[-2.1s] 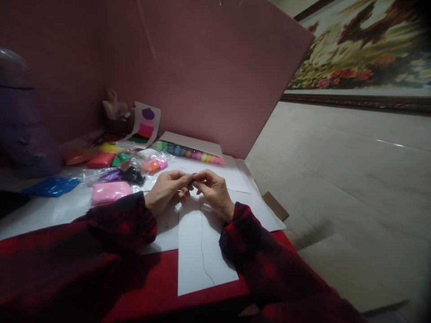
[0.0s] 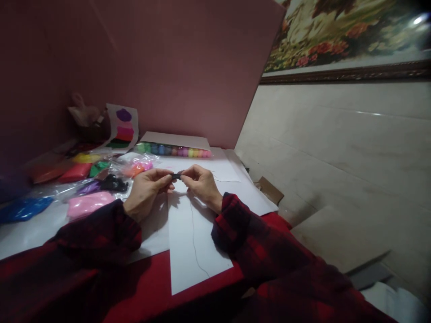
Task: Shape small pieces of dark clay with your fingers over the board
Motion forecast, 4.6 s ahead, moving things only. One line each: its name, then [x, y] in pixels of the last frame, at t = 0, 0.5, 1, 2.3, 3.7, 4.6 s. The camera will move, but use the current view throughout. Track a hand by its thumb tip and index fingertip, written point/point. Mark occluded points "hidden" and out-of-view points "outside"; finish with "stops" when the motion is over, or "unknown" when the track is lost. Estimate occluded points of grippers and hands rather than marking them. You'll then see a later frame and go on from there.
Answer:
left hand: [180, 176]/[173, 176] [186, 181]/[181, 180] [182, 179]/[178, 182] [186, 180]/[179, 182] [186, 183]/[180, 183] [187, 184]/[176, 181]

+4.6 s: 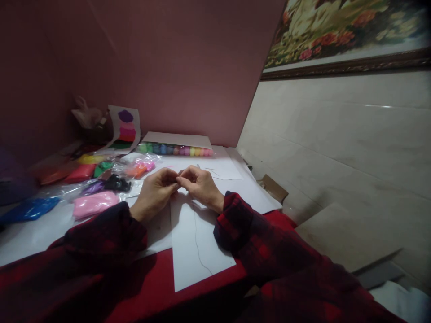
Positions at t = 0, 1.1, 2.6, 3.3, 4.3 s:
left hand: [189, 184]/[178, 181] [186, 181]/[182, 175] [185, 177]/[180, 180] [180, 175]/[177, 176] [187, 180]/[184, 180]

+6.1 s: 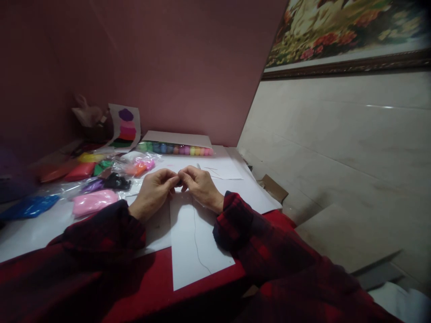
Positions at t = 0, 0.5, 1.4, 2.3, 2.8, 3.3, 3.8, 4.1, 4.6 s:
right hand: [178, 172]/[179, 181] [175, 182]/[176, 180] [180, 183]/[176, 182] [175, 185]/[174, 180] [176, 185]/[173, 181] [178, 185]/[173, 181] [178, 181]/[176, 176] [177, 179]/[177, 179] [181, 174]/[177, 177]

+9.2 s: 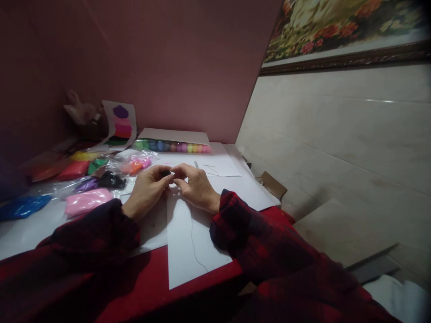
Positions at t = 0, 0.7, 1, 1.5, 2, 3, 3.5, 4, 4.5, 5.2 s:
left hand: [179, 175]/[175, 171] [178, 172]/[171, 182] [175, 171]/[171, 182] [176, 170]/[171, 182] [181, 171]/[172, 179] [179, 176]/[172, 172] [173, 169]/[171, 179] [175, 170]/[173, 167] [179, 170]/[172, 173] [178, 167]/[172, 173]

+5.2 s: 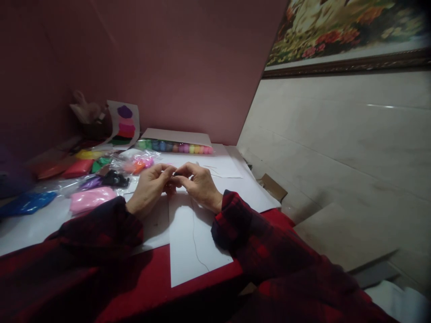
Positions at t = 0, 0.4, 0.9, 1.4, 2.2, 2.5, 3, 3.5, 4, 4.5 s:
left hand: [182, 167]/[175, 173] [187, 175]/[179, 171] [186, 171]/[174, 177] [184, 172]/[173, 180] [180, 167]/[172, 179] [182, 169]/[175, 177] [185, 171]/[177, 180] stops
right hand: [172, 176]/[175, 178] [180, 170]/[181, 173] [178, 169]/[176, 177] [168, 175]/[171, 177] [173, 173]/[174, 177] [174, 172]/[173, 175] [177, 170]/[172, 175] stops

